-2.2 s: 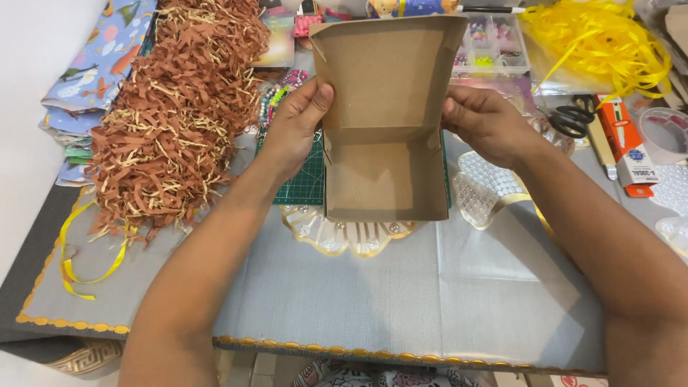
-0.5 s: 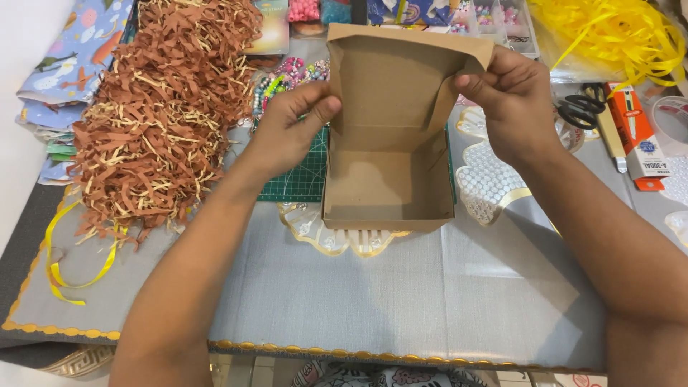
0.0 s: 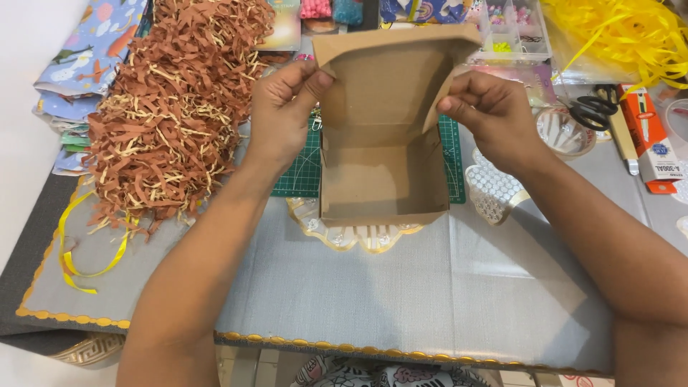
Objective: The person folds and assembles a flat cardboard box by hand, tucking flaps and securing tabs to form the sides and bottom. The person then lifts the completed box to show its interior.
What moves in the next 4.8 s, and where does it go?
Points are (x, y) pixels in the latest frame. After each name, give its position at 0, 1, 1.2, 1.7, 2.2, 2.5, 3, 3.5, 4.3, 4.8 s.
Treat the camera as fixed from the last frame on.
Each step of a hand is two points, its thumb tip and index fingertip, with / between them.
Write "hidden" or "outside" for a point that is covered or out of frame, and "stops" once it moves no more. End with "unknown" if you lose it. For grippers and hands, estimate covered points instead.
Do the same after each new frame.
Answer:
brown cardboard box with hinged lid: (387, 131) (388, 141) (391, 144) (394, 132) (411, 119) (411, 114) (409, 120) (413, 127) (416, 145) (404, 141)
left hand: (330, 76)/(338, 74) (343, 83)/(349, 51) (339, 92)/(366, 63) (345, 46)/(372, 27) (354, 37)/(352, 42) (363, 40)/(350, 38) (380, 55)/(389, 31) (400, 61)/(398, 60) (424, 83)/(409, 91) (409, 83)/(400, 87)
right hand: (440, 104)/(436, 98) (454, 90)/(486, 31) (465, 85)/(457, 51) (481, 59)/(436, 27) (473, 34)/(481, 10) (488, 32)/(474, 9) (474, 27)/(448, 21) (441, 52)/(444, 44) (425, 80)/(439, 79) (448, 75)/(460, 68)

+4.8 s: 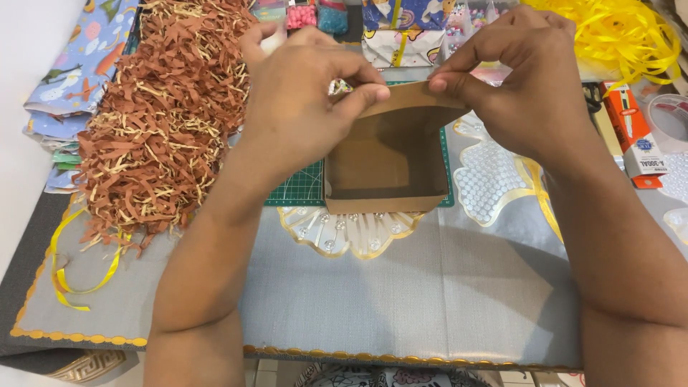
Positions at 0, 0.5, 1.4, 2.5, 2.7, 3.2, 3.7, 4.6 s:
brown cardboard box with hinged lid: (388, 147) (392, 142) (383, 131) (377, 127) (379, 127) (379, 118) (378, 119) (369, 107)
left hand: (388, 91)/(380, 95) (344, 82)/(337, 88) (310, 46)/outside (311, 118)/(333, 105) (325, 116)/(320, 116) (335, 99)/(342, 86) (320, 83)/(332, 80) (310, 34)/(312, 37)
right hand: (428, 82)/(439, 75) (440, 73)/(453, 73) (450, 48)/(457, 51) (442, 97)/(431, 61) (423, 107)/(426, 106) (420, 92)/(428, 97) (439, 52)/(446, 56) (413, 86)/(415, 90)

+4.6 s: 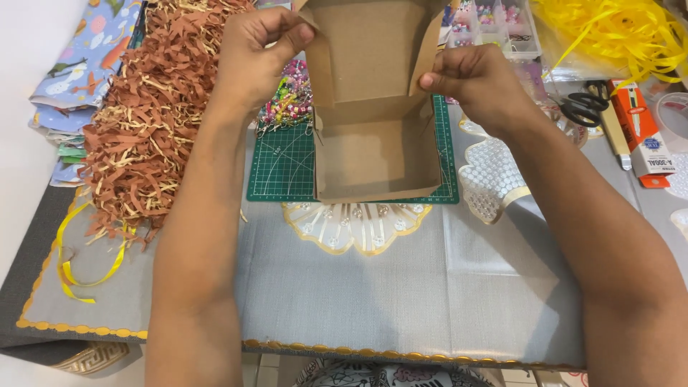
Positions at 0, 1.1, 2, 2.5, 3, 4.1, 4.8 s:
brown cardboard box with hinged lid: (374, 103) (385, 103) (382, 113) (402, 144) (399, 160) (368, 145) (368, 145)
left hand: (316, 28)/(318, 32) (325, 50)/(328, 53) (314, 80)/(336, 57) (326, 102)/(346, 68) (345, 166)/(317, 118) (208, 117)/(164, 78) (235, 124)/(214, 82)
right hand: (419, 82)/(421, 86) (423, 83)/(449, 94) (434, 86)/(436, 55) (466, 115)/(466, 93) (463, 149)/(462, 116) (262, 56)/(261, 25) (205, 9)/outside

